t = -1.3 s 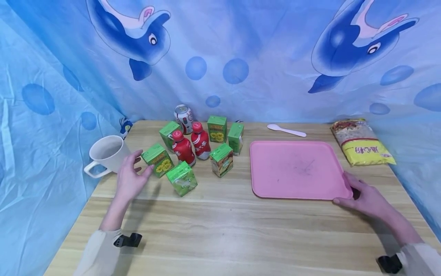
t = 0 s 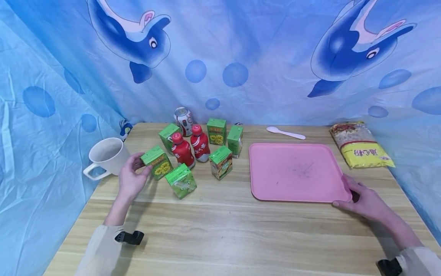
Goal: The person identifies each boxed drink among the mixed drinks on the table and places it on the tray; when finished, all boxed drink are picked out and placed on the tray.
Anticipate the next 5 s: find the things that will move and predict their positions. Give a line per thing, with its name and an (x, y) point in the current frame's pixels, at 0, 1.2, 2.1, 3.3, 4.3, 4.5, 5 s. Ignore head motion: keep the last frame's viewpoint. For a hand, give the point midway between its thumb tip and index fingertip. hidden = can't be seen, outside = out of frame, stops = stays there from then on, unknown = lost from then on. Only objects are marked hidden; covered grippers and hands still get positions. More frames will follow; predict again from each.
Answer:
green chrysanthemum tea carton: (157, 163) (145, 148) (145, 134) (191, 125) (229, 124) (237, 124) (253, 129)
left hand: (141, 161) (125, 144) (126, 128) (175, 117) (217, 116) (226, 117) (243, 122)

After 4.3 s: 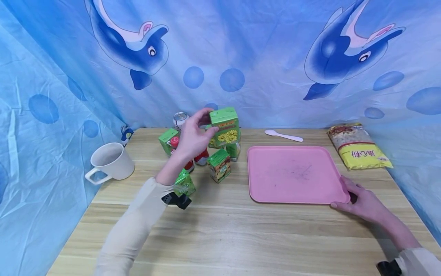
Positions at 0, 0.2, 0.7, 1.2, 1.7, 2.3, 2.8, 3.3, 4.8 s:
green chrysanthemum tea carton: (225, 127) (233, 128) (249, 132) (263, 137) (268, 141) (270, 143) stops
left hand: (213, 120) (222, 121) (239, 125) (253, 130) (259, 134) (260, 136) (260, 137) (261, 137) (214, 160)

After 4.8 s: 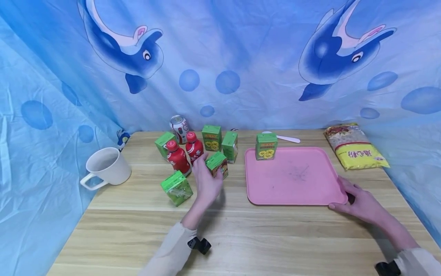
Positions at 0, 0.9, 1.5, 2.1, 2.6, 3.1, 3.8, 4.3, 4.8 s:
green and brown drink carton: (218, 166) (217, 167) (217, 166) (227, 164) (243, 164) (263, 162) (293, 158) (303, 153) (306, 151)
left hand: (210, 163) (208, 167) (208, 166) (218, 162) (234, 160) (254, 157) (285, 151) (295, 146) (297, 145)

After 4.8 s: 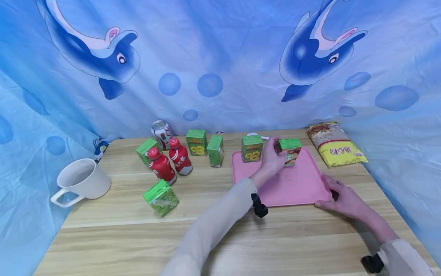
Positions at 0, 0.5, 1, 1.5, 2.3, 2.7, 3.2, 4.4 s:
left hand: (282, 145) (282, 141) (281, 138) (280, 137) (288, 143) (283, 159) (247, 178) (146, 198)

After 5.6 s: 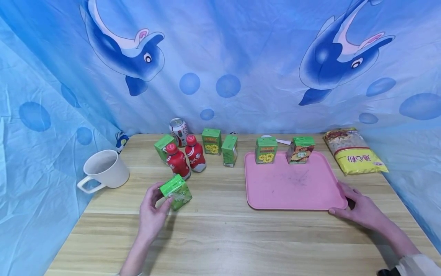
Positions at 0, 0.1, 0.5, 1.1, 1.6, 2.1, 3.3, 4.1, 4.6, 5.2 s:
light green drink carton: (176, 192) (177, 192) (178, 191) (190, 187) (209, 182) (230, 174) (263, 167) (268, 168) stops
left hand: (163, 194) (163, 194) (164, 193) (177, 187) (197, 180) (219, 171) (254, 161) (261, 161) stops

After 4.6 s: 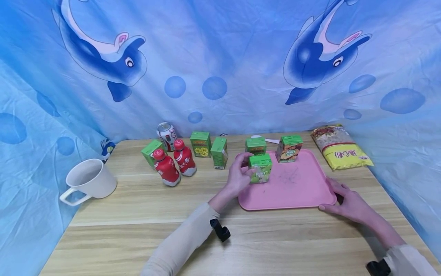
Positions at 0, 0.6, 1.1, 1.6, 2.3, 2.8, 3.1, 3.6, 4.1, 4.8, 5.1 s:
left hand: (251, 163) (251, 164) (251, 164) (243, 164) (126, 154) (141, 154) (142, 155) (142, 154) (142, 153) (140, 152) (136, 149)

